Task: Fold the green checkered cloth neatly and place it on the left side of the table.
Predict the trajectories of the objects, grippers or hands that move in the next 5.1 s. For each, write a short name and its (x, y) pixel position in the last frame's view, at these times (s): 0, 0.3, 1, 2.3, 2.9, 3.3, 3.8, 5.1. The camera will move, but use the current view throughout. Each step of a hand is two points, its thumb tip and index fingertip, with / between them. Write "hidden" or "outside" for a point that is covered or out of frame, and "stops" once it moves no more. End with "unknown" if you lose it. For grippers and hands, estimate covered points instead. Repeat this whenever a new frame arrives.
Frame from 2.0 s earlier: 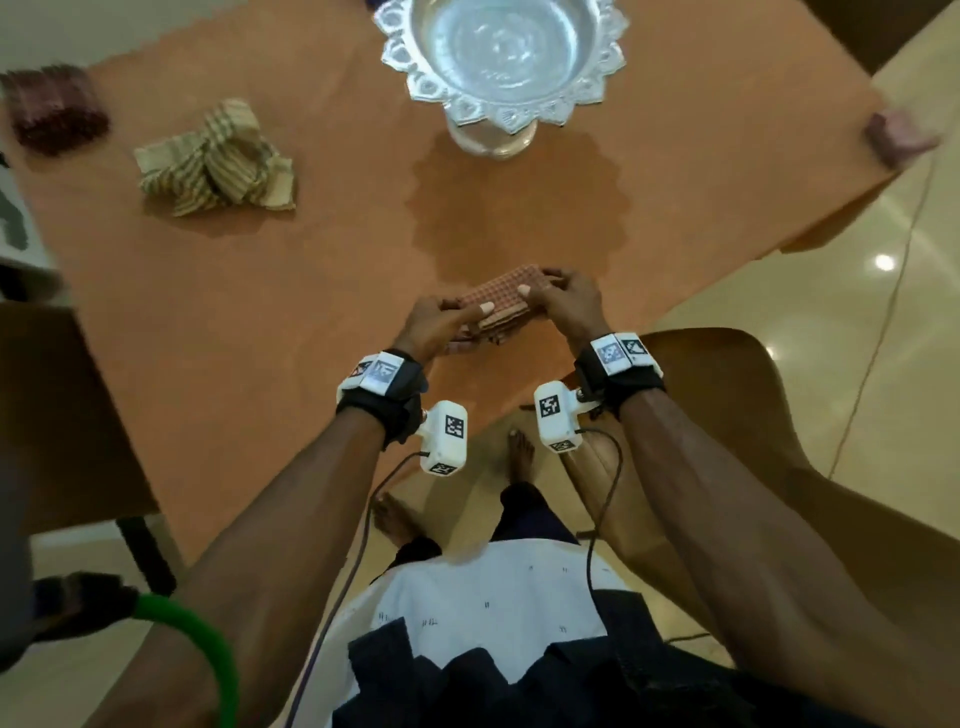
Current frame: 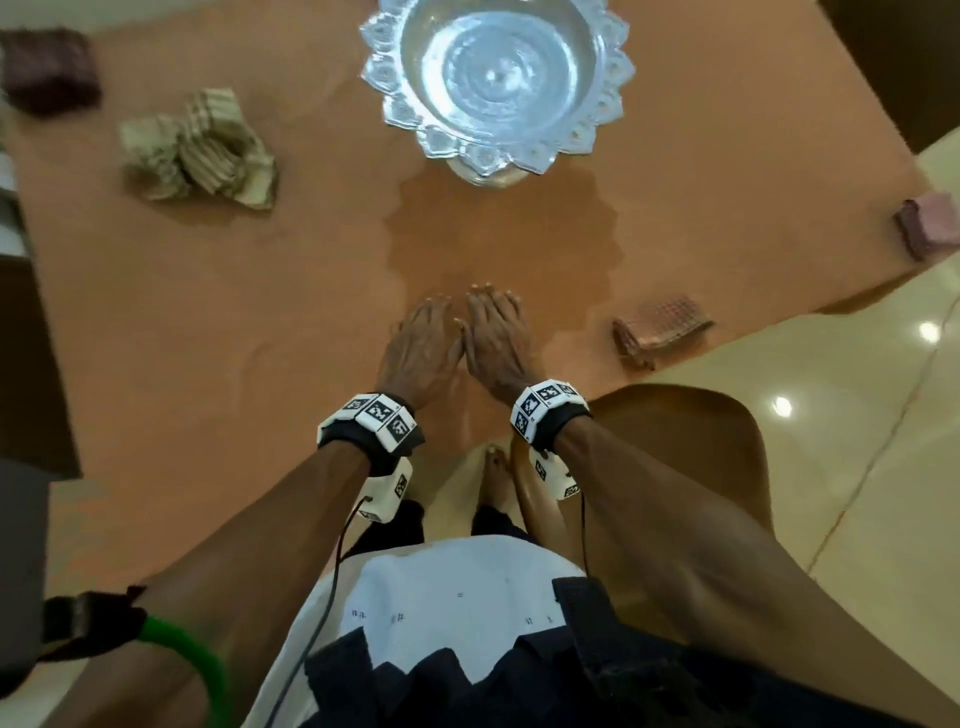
yellow-green checkered cloth: (199, 152) (199, 152) (143, 165) (161, 274) (15, 29) (239, 351) (234, 382) (259, 364)

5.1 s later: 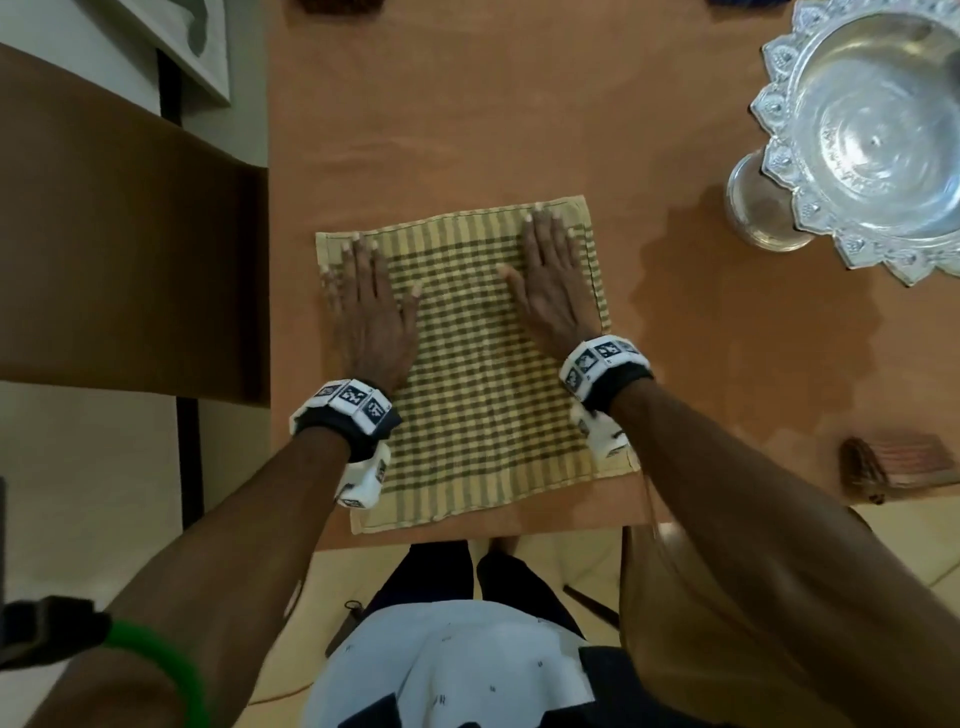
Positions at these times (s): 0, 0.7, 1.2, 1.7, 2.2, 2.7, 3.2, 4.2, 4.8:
yellow-green checkered cloth: (468, 362) (469, 362) (462, 359) (469, 358) (476, 364) (475, 373) (488, 393) (496, 407) (482, 372)
left hand: (413, 285)/(377, 247) (456, 280)/(428, 241) (426, 292)/(396, 265) (428, 360)/(378, 330) (436, 422)/(386, 394) (420, 471)/(360, 443) (381, 512)/(350, 521) (377, 540)/(381, 518) (339, 466)/(331, 450)
right hand: (499, 267)/(521, 222) (464, 267)/(468, 224) (458, 284)/(475, 243) (521, 351)/(543, 306) (551, 401)/(578, 356) (573, 430)/(608, 388) (637, 472)/(651, 464) (643, 488)/(648, 485) (609, 405)/(604, 382)

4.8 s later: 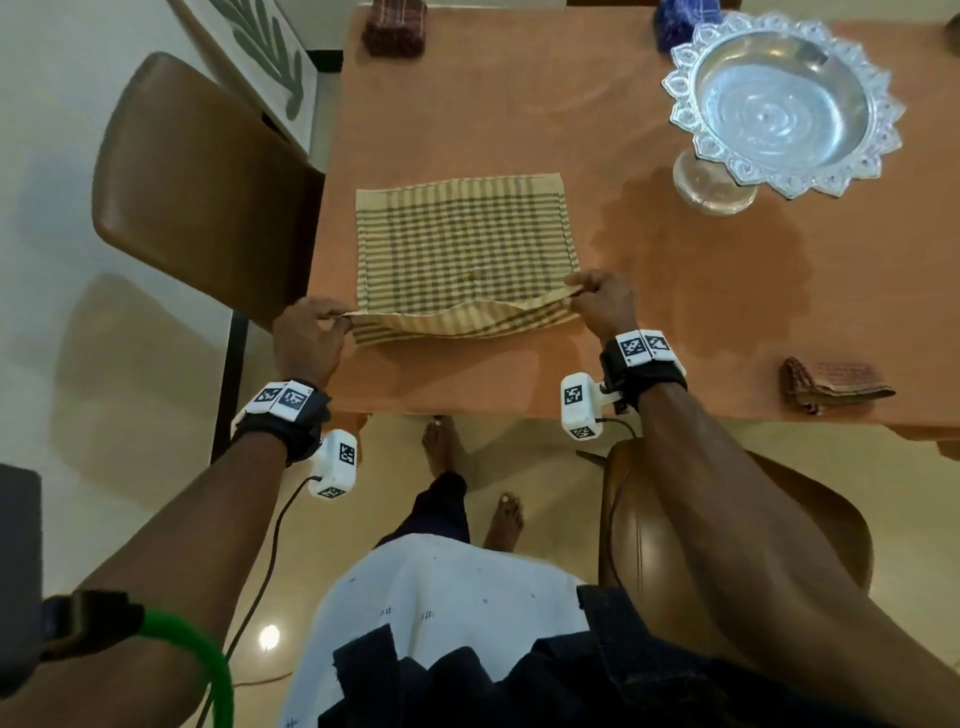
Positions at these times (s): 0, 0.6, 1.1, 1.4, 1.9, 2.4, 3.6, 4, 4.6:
yellow-green checkered cloth: (463, 258) (462, 232) (462, 230) (462, 226) (458, 223) (459, 220) (468, 219) (458, 207) (442, 196)
left hand: (350, 318)/(346, 309) (357, 208)/(350, 217) (357, 180)/(352, 191) (359, 174)/(350, 187) (441, 221)/(428, 201) (454, 206)/(447, 186) (481, 207)/(465, 194) (554, 181)/(534, 200) (443, 182)/(433, 171)
right hand: (566, 302)/(563, 286) (562, 188)/(565, 191) (549, 158)/(554, 167) (546, 147)/(555, 160) (460, 237)/(469, 208) (455, 210)/(458, 184) (566, 244)/(581, 276) (561, 241)/(567, 248) (423, 245)/(422, 228)

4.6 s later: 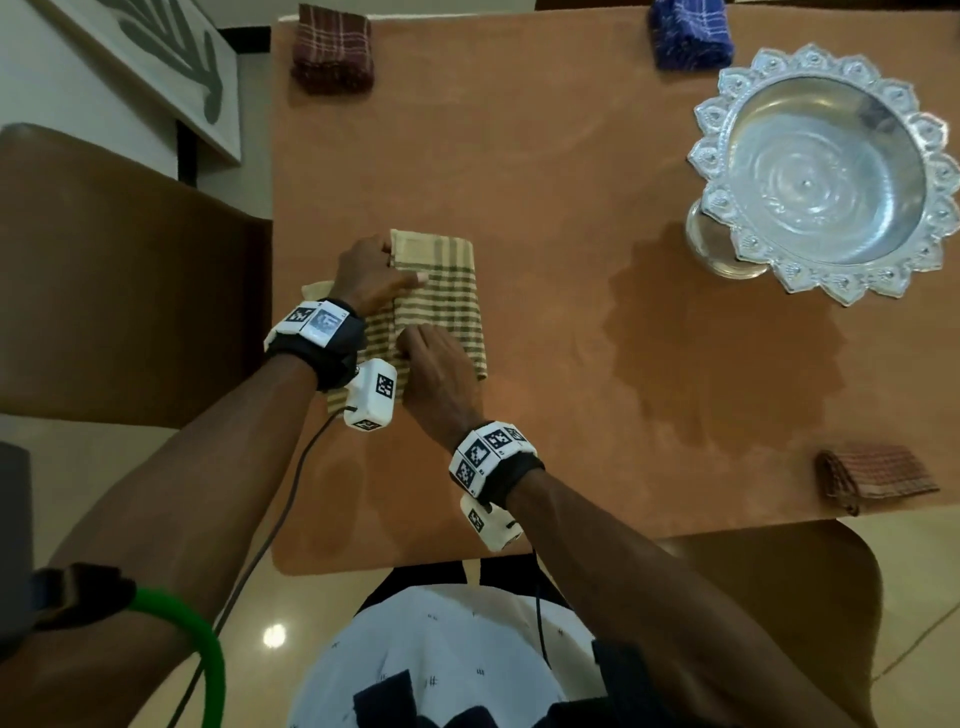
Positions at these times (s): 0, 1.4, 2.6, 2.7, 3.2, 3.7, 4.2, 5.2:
yellow-green checkered cloth: (425, 300) (376, 319) (381, 328) (381, 333) (381, 335) (380, 334) (390, 325) (446, 334)
left hand: (422, 278)/(408, 258) (355, 304)/(359, 296) (369, 337)/(351, 291) (361, 334)/(342, 292) (337, 329)/(306, 343) (345, 332)/(328, 344) (344, 339)/(326, 302) (388, 313)/(375, 328)
right hand: (409, 370)/(407, 355) (362, 329)/(368, 293) (396, 344)/(418, 303) (418, 345)/(445, 301) (432, 307)/(449, 326) (432, 309)/(459, 303) (442, 308)/(446, 284) (504, 291)/(508, 283)

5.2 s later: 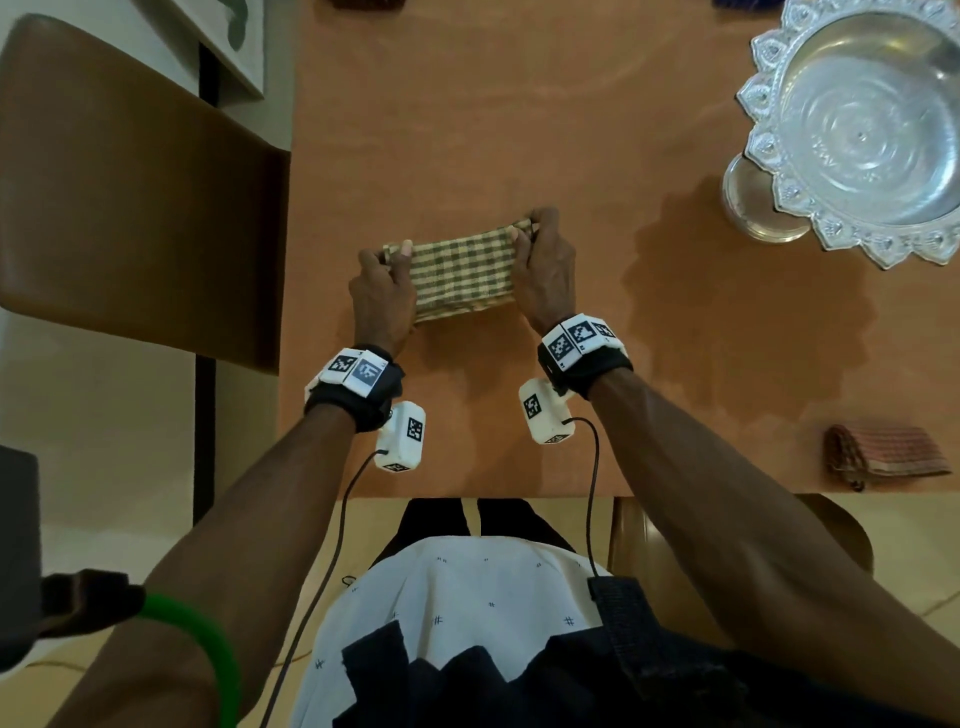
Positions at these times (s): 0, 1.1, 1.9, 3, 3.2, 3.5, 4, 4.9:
yellow-green checkered cloth: (461, 273) (475, 287) (419, 283) (418, 292) (409, 294) (411, 303) (425, 300) (343, 446)
left hand: (403, 244)/(390, 262) (444, 300)/(426, 254) (431, 207)/(429, 257) (392, 262)/(379, 232) (403, 300)/(393, 252) (397, 304)/(375, 264) (415, 283)/(397, 266) (334, 445)/(313, 467)
right hand: (524, 231)/(529, 224) (522, 281)/(550, 263) (430, 292)/(435, 260) (418, 313)/(422, 280) (411, 299)/(415, 262) (425, 316)/(431, 269) (444, 306)/(467, 306) (363, 452)/(372, 403)

